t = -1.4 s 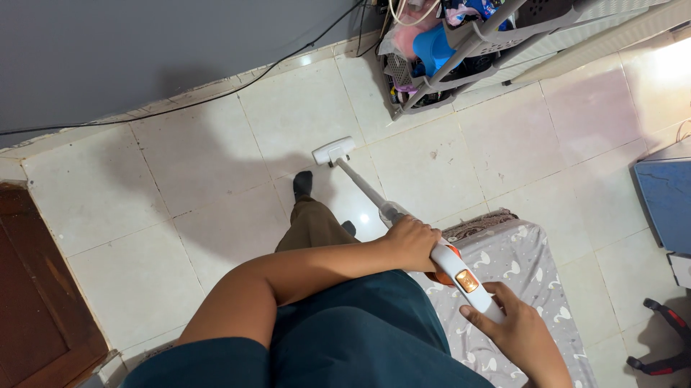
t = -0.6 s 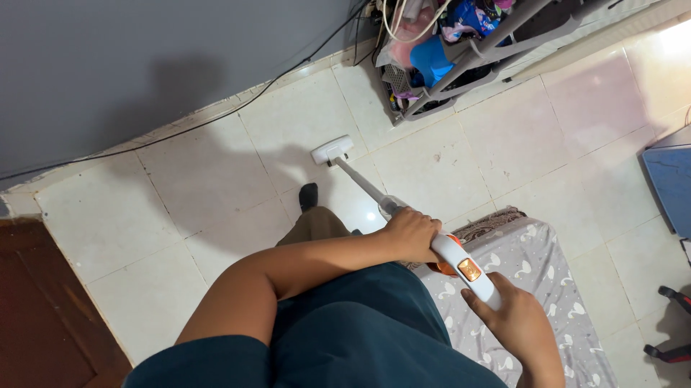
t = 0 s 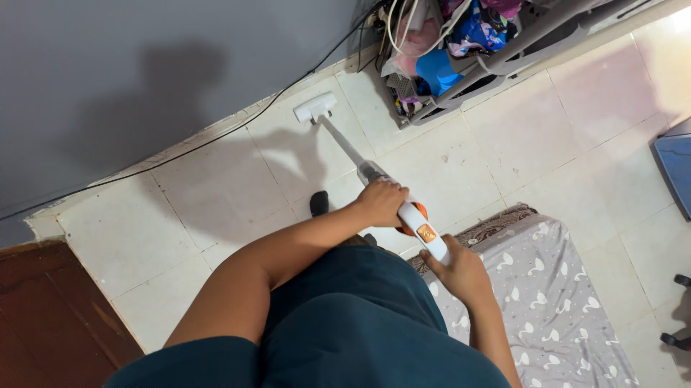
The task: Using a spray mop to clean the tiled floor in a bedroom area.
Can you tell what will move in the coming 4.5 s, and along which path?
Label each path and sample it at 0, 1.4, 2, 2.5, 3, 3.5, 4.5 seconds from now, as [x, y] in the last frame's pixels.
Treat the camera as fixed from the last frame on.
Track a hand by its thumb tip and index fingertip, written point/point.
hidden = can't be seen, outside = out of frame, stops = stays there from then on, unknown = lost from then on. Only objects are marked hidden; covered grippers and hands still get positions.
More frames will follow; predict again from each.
white and orange stick mop/vacuum: [370, 172] [402, 227] [423, 273] [396, 242] [356, 187] [331, 161] [358, 223]
left hand: [407, 221]/[403, 197] [457, 285]/[437, 260] [478, 339]/[458, 306] [440, 302]/[425, 265] [390, 229]/[393, 198] [373, 214]/[365, 191] [404, 283]/[392, 253]
right hand: [422, 255]/[435, 250] [475, 314]/[492, 316] [499, 366]/[512, 363] [453, 326]/[463, 319] [405, 266]/[419, 262] [380, 240]/[399, 242] [415, 309]/[427, 302]

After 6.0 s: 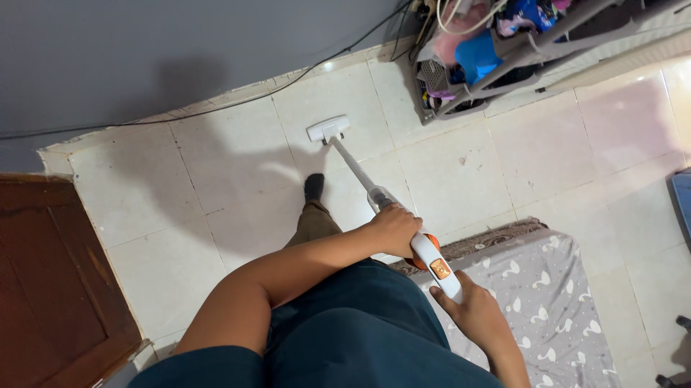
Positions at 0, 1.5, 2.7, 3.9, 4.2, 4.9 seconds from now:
white and orange stick mop/vacuum: [381, 199] [334, 125] [373, 262] [329, 160] [313, 130] [292, 102]
left hand: [424, 268]/[411, 236] [363, 184]/[362, 163] [420, 346]/[405, 303] [367, 220]/[363, 194] [351, 192]/[349, 167] [330, 169]/[326, 145]
right hand: [433, 289]/[446, 291] [368, 211]/[385, 215] [428, 371]/[448, 362] [371, 243]/[390, 249] [352, 210]/[373, 217] [325, 179]/[348, 185]

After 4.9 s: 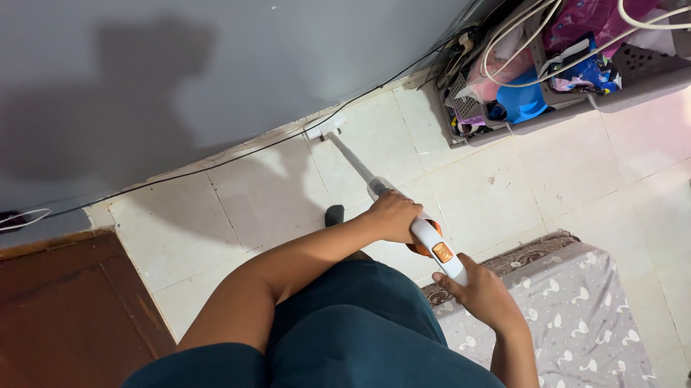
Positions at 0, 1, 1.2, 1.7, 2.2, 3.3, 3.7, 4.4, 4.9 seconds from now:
white and orange stick mop/vacuum: [380, 189] [425, 298] [430, 316] [443, 336] [423, 291] [357, 206] [359, 210] [386, 260] [395, 299]
left hand: [426, 254]/[412, 224] [473, 376]/[455, 331] outside/[460, 351] outside/[474, 379] [465, 352]/[455, 325] [390, 268]/[385, 239] [393, 267]/[389, 236] [422, 313]/[412, 285] [430, 349]/[422, 320]
right hand: [434, 275]/[448, 272] outside outside outside outside/[493, 380] [394, 299]/[413, 305] [398, 305]/[413, 303] [435, 351]/[447, 349] outside/[453, 381]

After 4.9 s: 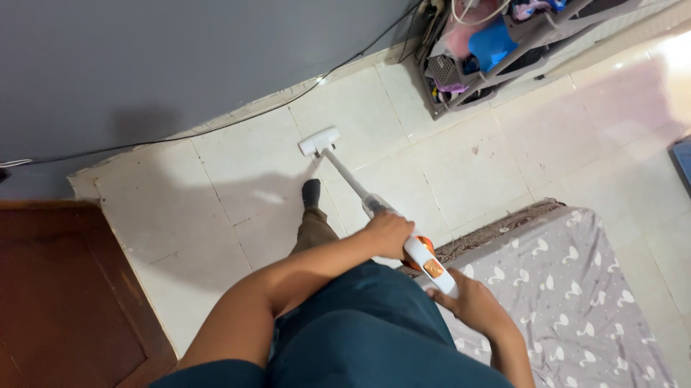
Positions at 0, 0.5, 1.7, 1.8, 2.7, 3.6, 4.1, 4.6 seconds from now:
white and orange stick mop/vacuum: [376, 206] [394, 250] [387, 227] [381, 218] [333, 143] [378, 230] [382, 243] [361, 221]
left hand: [414, 258]/[406, 235] [448, 324]/[428, 291] [432, 287]/[420, 257] [425, 272]/[416, 247] [365, 193]/[368, 161] [431, 298]/[411, 269] [438, 312]/[417, 280] [411, 278]/[397, 246]
right hand: [427, 287]/[436, 276] [458, 346]/[469, 330] [448, 315]/[460, 307] [440, 304]/[456, 297] [374, 216]/[390, 211] [450, 322]/[454, 308] [454, 331]/[463, 324] [420, 299]/[430, 299]

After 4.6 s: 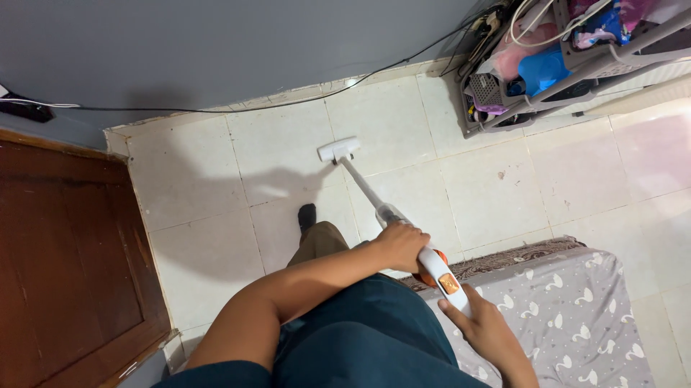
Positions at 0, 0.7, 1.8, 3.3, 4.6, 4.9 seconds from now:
white and orange stick mop/vacuum: [390, 217] [352, 153] [401, 235] [321, 165] [308, 173] [327, 209]
left hand: [431, 282]/[420, 248] [370, 196]/[383, 177] [442, 303]/[425, 272] [347, 223]/[347, 202] [317, 218]/[337, 201] [349, 257]/[354, 240]
right hand: [441, 301]/[449, 304] [376, 221]/[388, 229] [452, 327]/[464, 316] [345, 239]/[362, 241] [320, 253]/[336, 256] [348, 293]/[362, 298]

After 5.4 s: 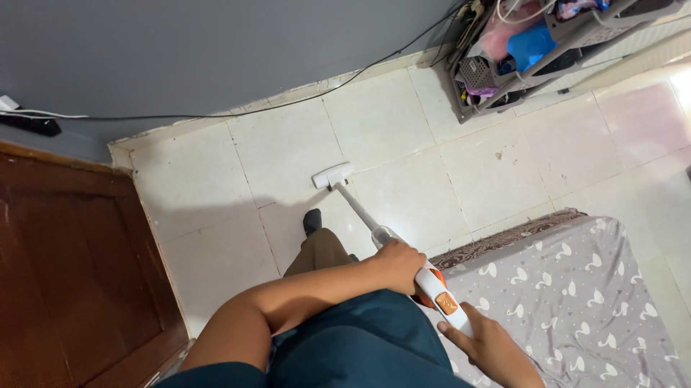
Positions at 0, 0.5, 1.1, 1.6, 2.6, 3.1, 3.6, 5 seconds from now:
white and orange stick mop/vacuum: [385, 237] [381, 230] [347, 163] [316, 125] [350, 165] [374, 216] [373, 211] [341, 160]
left hand: [427, 295]/[414, 273] [424, 298]/[412, 266] [375, 207]/[376, 194] [342, 171]/[344, 161] [373, 210]/[374, 196] [416, 278]/[404, 253] [416, 270]/[402, 250] [369, 212]/[369, 194]
right hand: [440, 324]/[452, 307] [435, 317]/[441, 309] [386, 228]/[400, 236] [342, 184]/[358, 190] [385, 231]/[405, 223] [427, 300]/[442, 291] [426, 290]/[435, 287] [375, 227]/[393, 237]

